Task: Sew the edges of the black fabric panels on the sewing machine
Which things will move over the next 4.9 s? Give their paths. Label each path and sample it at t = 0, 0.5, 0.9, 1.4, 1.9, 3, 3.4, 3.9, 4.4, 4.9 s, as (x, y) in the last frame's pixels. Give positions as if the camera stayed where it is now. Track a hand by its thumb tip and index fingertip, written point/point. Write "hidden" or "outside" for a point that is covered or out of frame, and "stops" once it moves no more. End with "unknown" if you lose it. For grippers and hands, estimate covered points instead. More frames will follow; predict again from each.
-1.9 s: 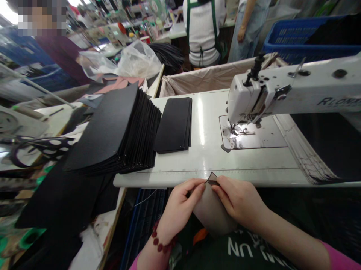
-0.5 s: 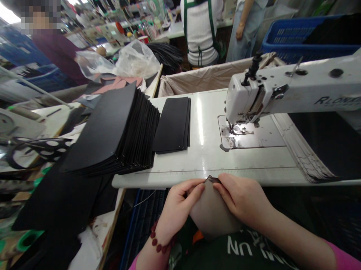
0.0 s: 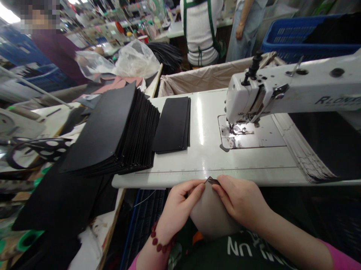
black fabric panel with grey backing: (212, 212) (213, 213) (213, 214) (213, 214) (214, 214) (225, 223) (241, 245) (272, 262) (258, 242) (250, 232)
small thread snips: (215, 181) (215, 181) (216, 182) (216, 183) (218, 182) (232, 179) (285, 215) (314, 202) (280, 184) (271, 178)
left hand: (204, 187)/(209, 180) (204, 187)/(210, 183) (204, 187)/(209, 181) (207, 188)/(214, 183) (206, 189)/(212, 183) (213, 193)/(218, 189) (216, 212)/(219, 195) (259, 211)/(263, 185) (256, 186)/(253, 188) (249, 180)/(246, 184)
right hand: (216, 187)/(221, 192) (217, 187)/(221, 191) (218, 188)/(223, 192) (217, 189)/(221, 194) (220, 188)/(225, 192) (232, 185)/(236, 192) (260, 233)/(254, 210) (286, 209)/(277, 213) (283, 197)/(270, 182) (273, 188)/(263, 175)

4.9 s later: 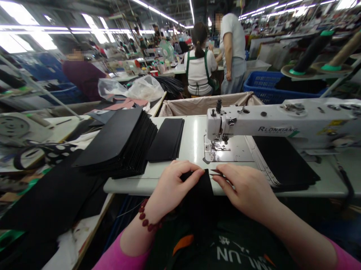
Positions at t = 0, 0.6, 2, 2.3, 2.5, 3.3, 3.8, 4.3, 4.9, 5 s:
black fabric panel with grey backing: (199, 204) (201, 202) (158, 154) (172, 162) (178, 176) (182, 178) (181, 180) (190, 183) (195, 186) (195, 186)
small thread snips: (219, 174) (220, 175) hidden hidden (243, 185) (235, 163) (221, 169) (230, 173) stops
left hand: (202, 172)/(203, 176) (204, 170)/(204, 178) (134, 123)/(133, 124) (153, 130)/(155, 134) (161, 137)/(162, 139) (167, 142)/(167, 144) (164, 143)/(162, 145) (175, 147)/(173, 152) (179, 149)/(178, 153) (180, 149)/(179, 153)
right hand: (217, 178)/(216, 173) (218, 179)/(219, 181) unknown

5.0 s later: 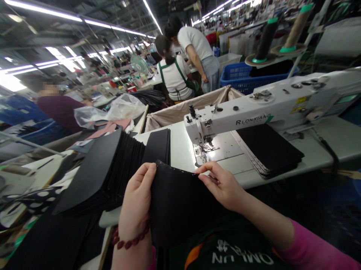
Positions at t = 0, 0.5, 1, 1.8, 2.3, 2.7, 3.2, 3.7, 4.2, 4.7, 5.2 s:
black fabric panel with grey backing: (182, 202) (185, 202) (185, 205) (187, 205) (192, 205) (197, 203) (199, 204) (202, 207) (205, 219) (205, 219) (202, 218)
small thread snips: (214, 178) (214, 174) (208, 177) (210, 170) (208, 168) (209, 167) (208, 172) (215, 168) (217, 180) (222, 181) (228, 175)
left hand: (158, 167)/(160, 171) (160, 168)/(162, 175) (164, 169)/(166, 177) (170, 170)/(173, 179) (179, 172)/(180, 181) (183, 175)/(184, 182) (186, 176)/(189, 180) (192, 183)/(193, 180) (195, 198)/(202, 197) (196, 197)/(202, 197) (194, 194)/(200, 193)
right hand: (202, 178)/(200, 174) (201, 174)/(199, 169) (195, 178)/(193, 171) (199, 169)/(197, 168) (196, 168)/(196, 167) (198, 166)/(197, 165) (200, 171)/(195, 170) (205, 168)/(202, 167) (205, 190)/(209, 195) (212, 189)/(215, 193) (218, 179)/(225, 186)

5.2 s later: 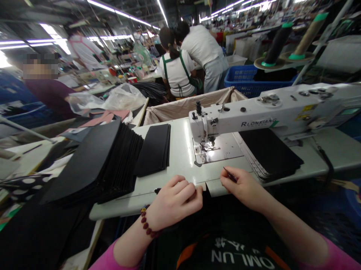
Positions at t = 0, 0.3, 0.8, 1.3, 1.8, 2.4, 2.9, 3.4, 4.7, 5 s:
black fabric panel with grey backing: (203, 218) (199, 205) (188, 197) (209, 218) (201, 224) (198, 227) stops
small thread snips: (231, 176) (221, 183) (225, 176) (226, 178) (218, 187) (216, 187) (215, 187) (217, 187) (223, 177) (216, 188)
left hand: (195, 193)/(202, 192) (192, 178)/(192, 180) (166, 165)/(167, 166) (208, 193)/(205, 190) (205, 194)/(203, 193) (207, 195)/(203, 195) stops
right hand: (220, 179)/(227, 187) (207, 184)/(207, 179) (213, 179)/(214, 182) (215, 176)/(213, 182) (217, 193)/(217, 193) (215, 193)/(214, 194) (214, 193)/(215, 194) (216, 192)/(217, 195) (222, 179)/(220, 187) (216, 192)/(217, 194)

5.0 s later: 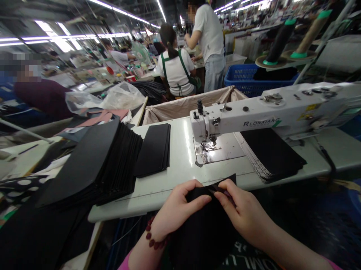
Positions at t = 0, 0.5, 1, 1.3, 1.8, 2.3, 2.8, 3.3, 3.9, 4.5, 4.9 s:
black fabric panel with grey backing: (201, 229) (203, 227) (202, 226) (197, 228) (167, 219) (206, 240) (208, 235) (209, 232) (209, 227) stops
small thread snips: (219, 190) (232, 175) (232, 178) (241, 185) (294, 233) (233, 194) (251, 184) (242, 191) (249, 180) (248, 185) (248, 184)
left hand: (210, 197)/(206, 198) (212, 197)/(207, 200) (210, 194)/(206, 197) (205, 191)/(200, 195) (170, 185)/(167, 189) (216, 198)/(209, 202) (213, 197)/(207, 201) (207, 197)/(201, 202) (203, 196)/(198, 201) stops
right hand: (219, 193)/(220, 196) (230, 177)/(225, 185) (227, 179)/(224, 179) (233, 181)/(231, 185) (286, 233)/(285, 232) (223, 197)/(220, 192) (236, 183)/(234, 186) (230, 192)/(229, 189) (236, 177)/(236, 182) (234, 182)/(233, 183) (234, 181)/(232, 182)

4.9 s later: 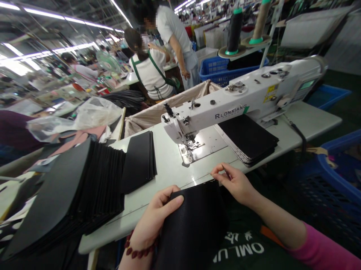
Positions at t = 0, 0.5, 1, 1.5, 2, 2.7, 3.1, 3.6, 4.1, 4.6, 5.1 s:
black fabric panel with grey backing: (192, 227) (194, 224) (196, 222) (196, 221) (195, 221) (194, 225) (190, 222) (143, 185) (132, 182) (156, 180) (181, 190)
small thread snips: (227, 175) (224, 178) (230, 171) (230, 172) (230, 175) (217, 185) (233, 163) (193, 161) (203, 224) (204, 179) (202, 158)
left hand: (182, 198)/(179, 206) (183, 198)/(179, 206) (183, 198)/(179, 207) (182, 198)/(180, 205) (183, 199)/(180, 205) (184, 198)/(181, 206) (178, 198)/(175, 207) (185, 206)/(178, 213) (163, 205)/(156, 210) (174, 180)/(166, 182) (193, 166)/(192, 159)
right hand: (213, 176)/(213, 177) (214, 176)/(214, 178) (219, 172)/(217, 174) (220, 174)/(219, 175) (221, 177)/(220, 178) (213, 186)/(207, 186) (234, 167)/(235, 168) (195, 161)/(190, 160) (199, 216)/(188, 219) (206, 183)/(194, 175) (201, 159)/(198, 160)

